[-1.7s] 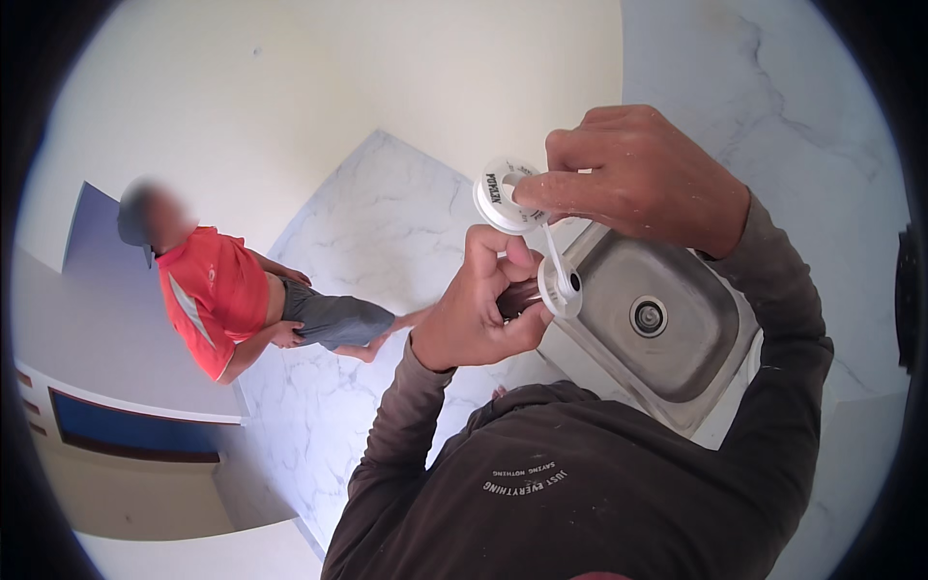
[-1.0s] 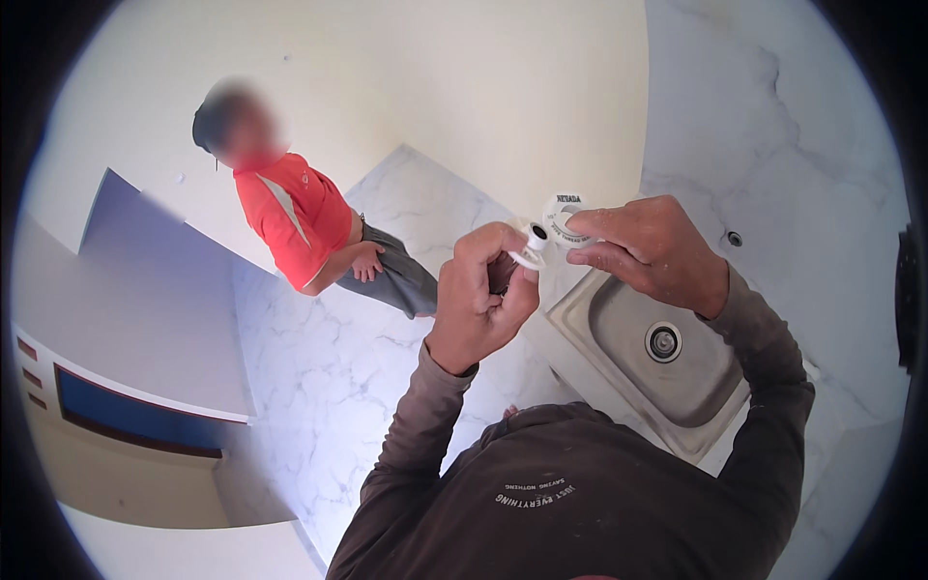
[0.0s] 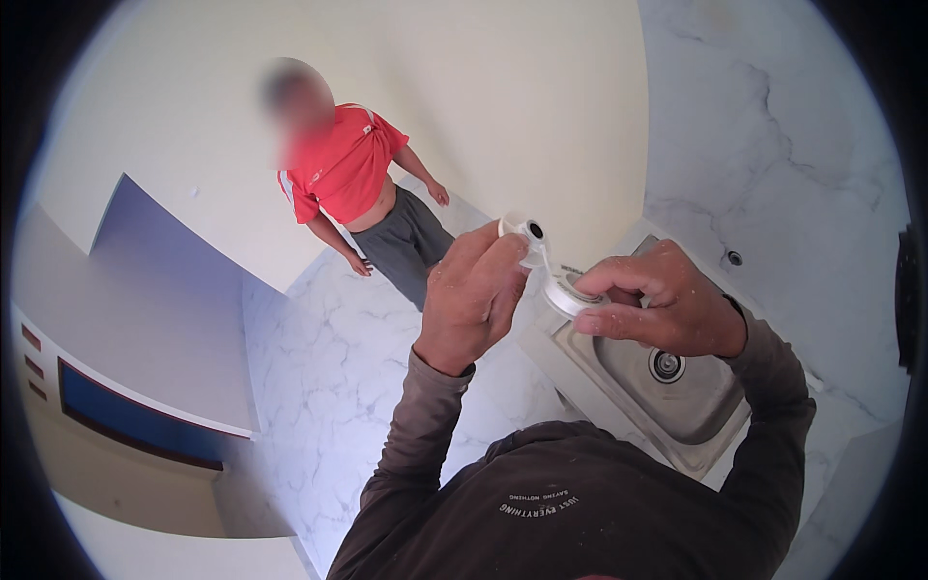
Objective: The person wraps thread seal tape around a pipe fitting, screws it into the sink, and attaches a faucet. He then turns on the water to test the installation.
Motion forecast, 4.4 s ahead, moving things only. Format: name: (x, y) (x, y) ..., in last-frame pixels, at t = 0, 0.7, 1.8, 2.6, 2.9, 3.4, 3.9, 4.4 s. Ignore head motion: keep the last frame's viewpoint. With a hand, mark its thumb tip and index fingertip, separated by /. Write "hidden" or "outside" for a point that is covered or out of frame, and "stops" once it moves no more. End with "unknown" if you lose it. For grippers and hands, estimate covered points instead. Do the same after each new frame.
white thread seal tape spool: (571, 294) (589, 137) (576, 36) (602, 20) (596, 23) (592, 21) (568, 37) (525, 36)
chrome faucet with white flange: (515, 244) (609, 184) (571, 55) (587, 34) (606, 37) (605, 47) (581, 78) (536, 91)
left hand: (514, 267)/(516, 235) (612, 196)/(605, 148) (578, 63)/(570, 47) (593, 39)/(589, 26) (603, 39)/(598, 23) (611, 48)/(610, 49) (591, 85)/(568, 60) (544, 92)/(526, 79)
right hand: (586, 327)/(584, 304) (632, 140)/(604, 135) (586, 46)/(580, 35) (607, 17)/(607, 26) (613, 26)/(602, 22) (610, 27)/(598, 19) (585, 50)/(576, 37) (544, 50)/(529, 31)

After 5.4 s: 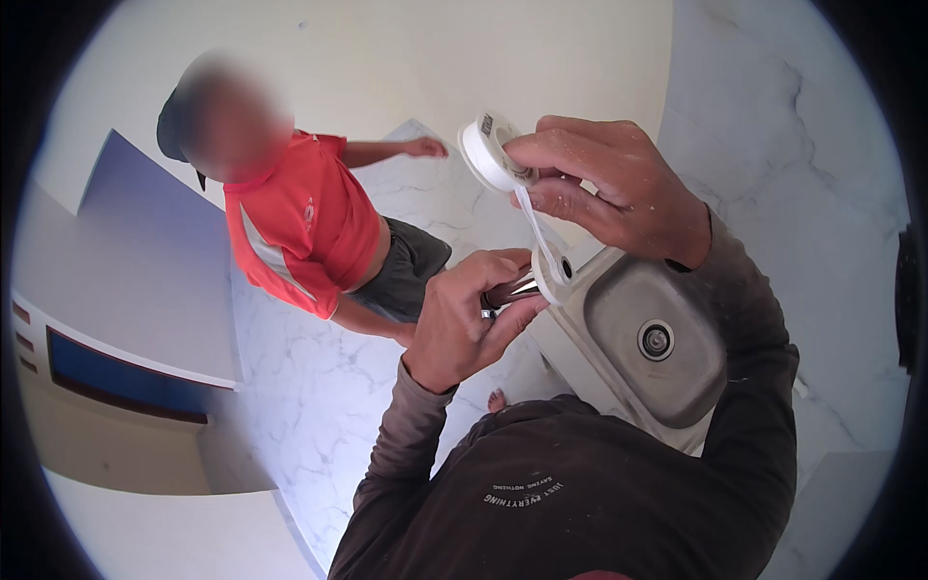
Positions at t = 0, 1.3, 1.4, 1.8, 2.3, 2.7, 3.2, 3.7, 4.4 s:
white thread seal tape spool: (494, 154) (594, 476) (615, 468) (632, 500) outside (565, 570) (582, 493) (621, 496) outside
chrome faucet with white flange: (523, 286) (537, 550) (536, 546) (498, 528) (541, 518) (580, 547) (555, 565) (518, 488) (540, 526)
left hand: (535, 306)/(521, 255) (530, 551)/(536, 557) (534, 549)/(535, 552) (502, 524)/(497, 541) (563, 516)/(578, 498) (582, 565)/(614, 510) (565, 561)/(567, 550) (540, 486)/(494, 450) (554, 519)/(552, 512)
right hand: (528, 206)/(512, 166) (609, 504)/(610, 475) (627, 496)/(629, 467) (630, 528)/(643, 504) outside/(603, 573) (640, 547)/outside (599, 512)/(596, 507) (611, 530)/(628, 501) outside

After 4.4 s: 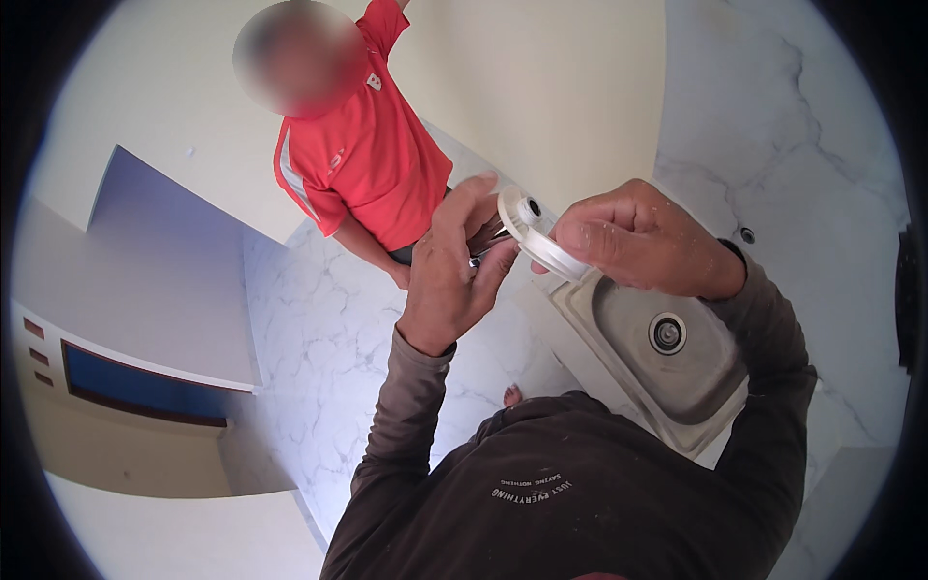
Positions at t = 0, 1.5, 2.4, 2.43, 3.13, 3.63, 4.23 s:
white thread seal tape spool: (555, 255) (514, 175) (514, 260) (505, 250) (468, 231) (480, 206) (489, 208)
chrome faucet with white flange: (499, 229) (456, 229) (465, 218) (470, 221) (497, 281) (511, 276) (521, 283)
left hand: (514, 239)/(496, 190) (462, 240)/(436, 183) (478, 233)/(462, 192) (483, 237)/(468, 195) (509, 291)/(481, 230) (523, 299)/(509, 260) (524, 294)/(526, 260)
right hand: (560, 247)/(558, 266) (536, 211)/(528, 182) (545, 298)/(548, 281) (540, 284)/(540, 275) (521, 228)/(482, 227) (525, 224)/(489, 205) (531, 231)/(500, 210)

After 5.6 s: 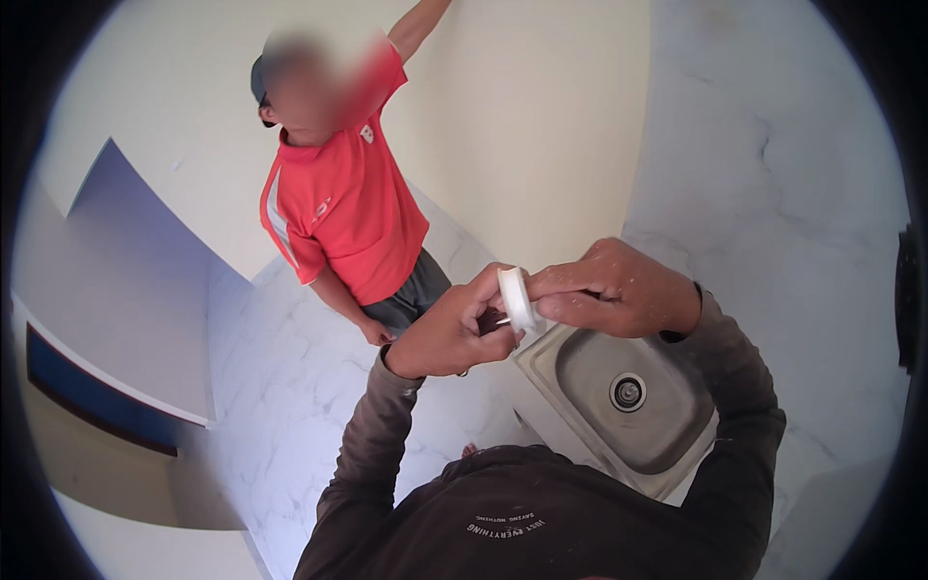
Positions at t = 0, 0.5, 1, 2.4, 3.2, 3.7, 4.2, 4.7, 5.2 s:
white thread seal tape spool: (516, 300) (501, 277) (537, 253) (499, 244) (537, 257) (530, 291) (478, 282) (471, 252) (499, 252)
chrome faucet with white flange: (496, 315) (513, 323) (491, 286) (511, 318) (488, 276) (489, 266) (500, 313) (484, 313) (456, 280)
left hand: (514, 333)/(527, 286) (525, 341)/(535, 275) (503, 298)/(503, 274) (513, 333)/(530, 310) (493, 285)/(497, 265) (492, 278)/(487, 246) (497, 320)/(502, 309) (492, 327)/(501, 300) (466, 291)/(466, 261)
right hand: (550, 303)/(528, 301) (546, 281)/(521, 273) (542, 286)/(543, 259) (542, 269)/(513, 246) (535, 290)/(544, 266) (535, 286)/(537, 309) (534, 284)/(502, 280) (515, 270)/(489, 254) (504, 288)/(503, 260)

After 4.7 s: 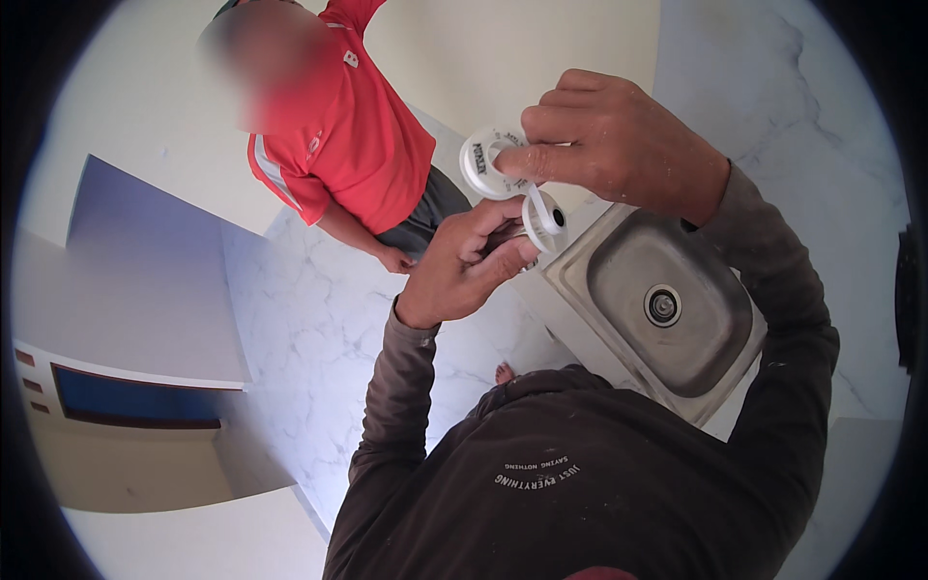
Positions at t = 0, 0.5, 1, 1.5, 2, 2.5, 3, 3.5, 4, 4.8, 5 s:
white thread seal tape spool: (496, 162) (528, 158) (549, 209) (477, 256) (465, 218) (496, 157) (539, 161) (544, 198) (538, 216) (516, 158) (525, 153)
chrome faucet with white flange: (521, 229) (483, 196) (489, 188) (495, 205) (509, 263) (503, 254) (480, 199) (495, 183) (509, 190) (532, 226) (525, 216)
left hand: (531, 244)/(538, 213) (496, 207)/(491, 173) (502, 202)/(492, 161) (489, 253)/(503, 208) (519, 275)/(527, 236) (510, 272)/(525, 236) (487, 209)/(492, 182) (508, 194)/(492, 162) (523, 207)/(525, 179) (542, 239)/(556, 230) (532, 228)/(543, 207)
right hand: (550, 178)/(518, 162) (539, 198)/(535, 167) (562, 213)/(552, 234) (567, 244)/(513, 253) (544, 199)/(494, 213) (546, 172)/(512, 159) (544, 194)/(545, 165) (543, 193)/(560, 210) (580, 224)/(559, 221) (560, 171)/(527, 155) (555, 178)/(537, 154)

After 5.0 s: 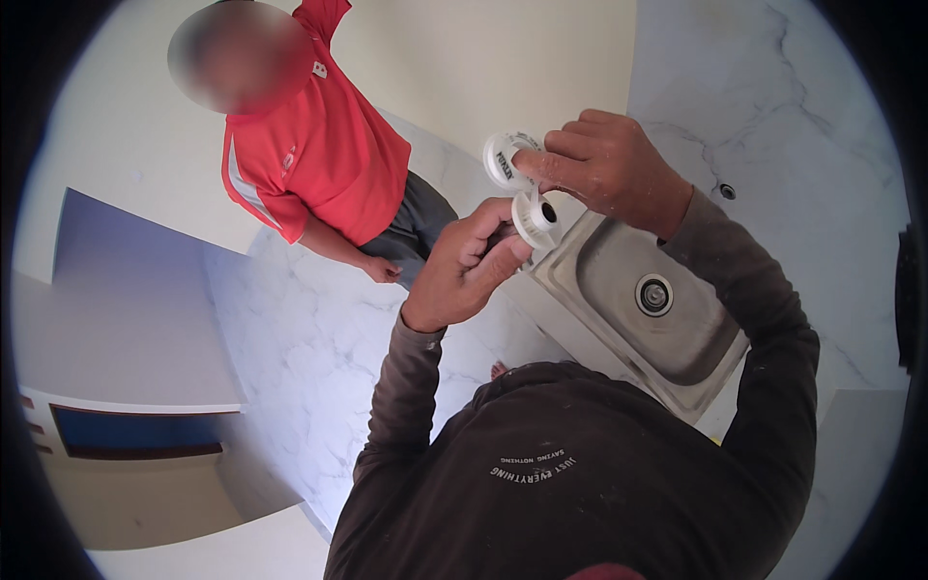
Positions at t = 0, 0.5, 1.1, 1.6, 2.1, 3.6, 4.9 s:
white thread seal tape spool: (513, 161) (549, 177) (583, 214) (553, 168) (526, 138) (575, 208) (547, 193)
chrome faucet with white flange: (518, 228) (494, 180) (517, 188) (524, 204) (534, 217) (520, 210) (481, 200)
left hand: (527, 240)/(535, 216) (508, 189)/(502, 167) (525, 199)/(517, 167) (539, 222)/(532, 185) (546, 235)/(548, 207) (540, 228)/(533, 198) (498, 209)/(483, 176)
right hand: (546, 184)/(526, 162) (560, 203)/(560, 192) (596, 194)/(585, 242) (582, 187)/(550, 173) (566, 164)/(545, 141) (610, 220)/(572, 225) (560, 223)/(563, 208)

